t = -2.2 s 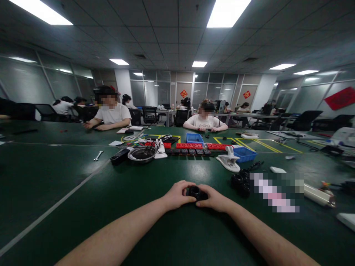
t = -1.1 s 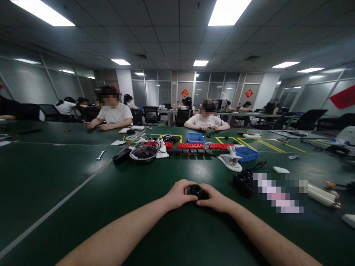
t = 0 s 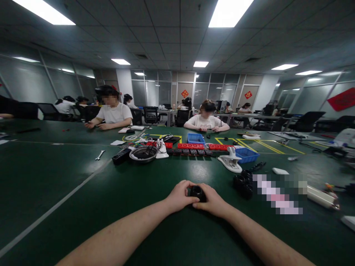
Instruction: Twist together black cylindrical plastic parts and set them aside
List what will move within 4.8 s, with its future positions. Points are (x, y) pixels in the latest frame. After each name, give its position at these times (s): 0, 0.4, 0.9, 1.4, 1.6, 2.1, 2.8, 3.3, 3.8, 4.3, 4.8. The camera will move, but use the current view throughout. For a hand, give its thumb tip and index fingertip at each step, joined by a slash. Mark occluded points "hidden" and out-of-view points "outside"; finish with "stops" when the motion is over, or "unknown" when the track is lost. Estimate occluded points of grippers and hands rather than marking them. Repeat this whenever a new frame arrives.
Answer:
right hand: (194, 206)/(194, 189) (200, 203)/(196, 196) (194, 200)/(200, 195) (200, 203)/(197, 196) (200, 203)/(197, 196) (195, 202)/(201, 196) (200, 204)/(194, 193) (194, 202)/(200, 194) (199, 203)/(195, 195) (200, 203)/(197, 196) (192, 203)/(196, 190)

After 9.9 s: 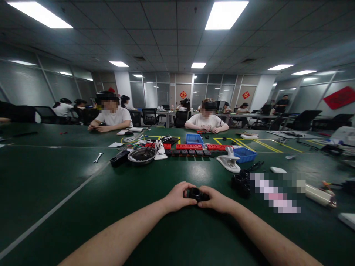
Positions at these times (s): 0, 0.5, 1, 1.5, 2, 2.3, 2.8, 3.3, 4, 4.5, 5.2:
right hand: (198, 205)/(195, 197) (195, 205)/(199, 196) (198, 207)/(194, 197) (193, 205)/(199, 196) (197, 206)/(191, 188) (198, 205)/(195, 196) (192, 209)/(194, 191) (198, 205)/(194, 198) (192, 207)/(195, 193) (199, 205)/(195, 196) (198, 208)/(192, 188)

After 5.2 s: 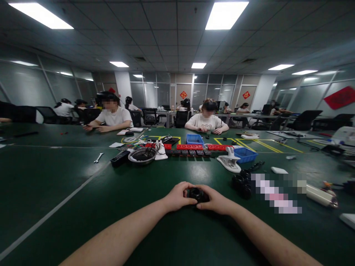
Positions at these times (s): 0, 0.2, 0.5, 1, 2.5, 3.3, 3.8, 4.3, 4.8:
black cylindrical plastic part: (194, 194) (194, 193) (194, 194) (193, 193) (190, 191) (190, 191) (189, 189) (174, 180) (153, 177)
black plastic ring part: (204, 197) (205, 197) (204, 196) (205, 193) (204, 190) (203, 190) stops
right hand: (199, 208)/(193, 188) (201, 205)/(193, 193) (198, 205)/(198, 198) (198, 197)/(200, 185) (198, 190)/(201, 177) (201, 186)/(201, 177) (200, 199)/(197, 186) stops

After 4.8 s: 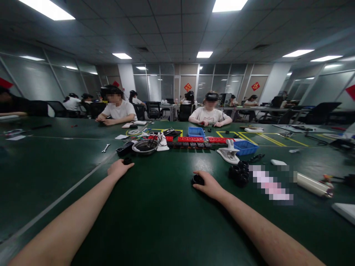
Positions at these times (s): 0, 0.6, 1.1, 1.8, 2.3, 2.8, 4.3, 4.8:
black cylindrical plastic part: (154, 165) (127, 160) stops
black plastic ring part: (198, 180) (197, 180) (195, 177) (142, 166) (113, 153) (122, 155) (126, 153) (126, 153)
right hand: (195, 186)/(193, 173) (194, 186)/(193, 171) (205, 169)/(202, 163) (201, 171)/(199, 167) (200, 171)/(199, 167) (201, 172)/(199, 167) (199, 173)/(198, 168) (237, 154)/(244, 153)

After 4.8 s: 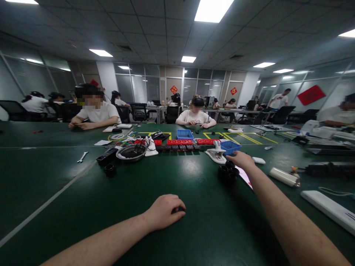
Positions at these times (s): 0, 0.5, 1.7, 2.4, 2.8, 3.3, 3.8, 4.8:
black cylindrical threaded connector: (224, 171) (214, 166) (180, 188) (178, 190) (180, 191) (179, 191) stops
left hand: (184, 214)/(186, 211) (184, 214)/(186, 209) (180, 195)/(180, 182) (180, 196)/(177, 187) (180, 198)/(179, 184) (181, 199)/(180, 187) (178, 196)/(177, 185) (179, 197)/(176, 187)
right hand: (225, 155)/(231, 153) (206, 161)/(209, 160) (183, 200)/(180, 192) (177, 198)/(183, 194) (181, 204)/(176, 187) (181, 203)/(182, 195) (175, 203)/(175, 186) (175, 201)/(181, 193)

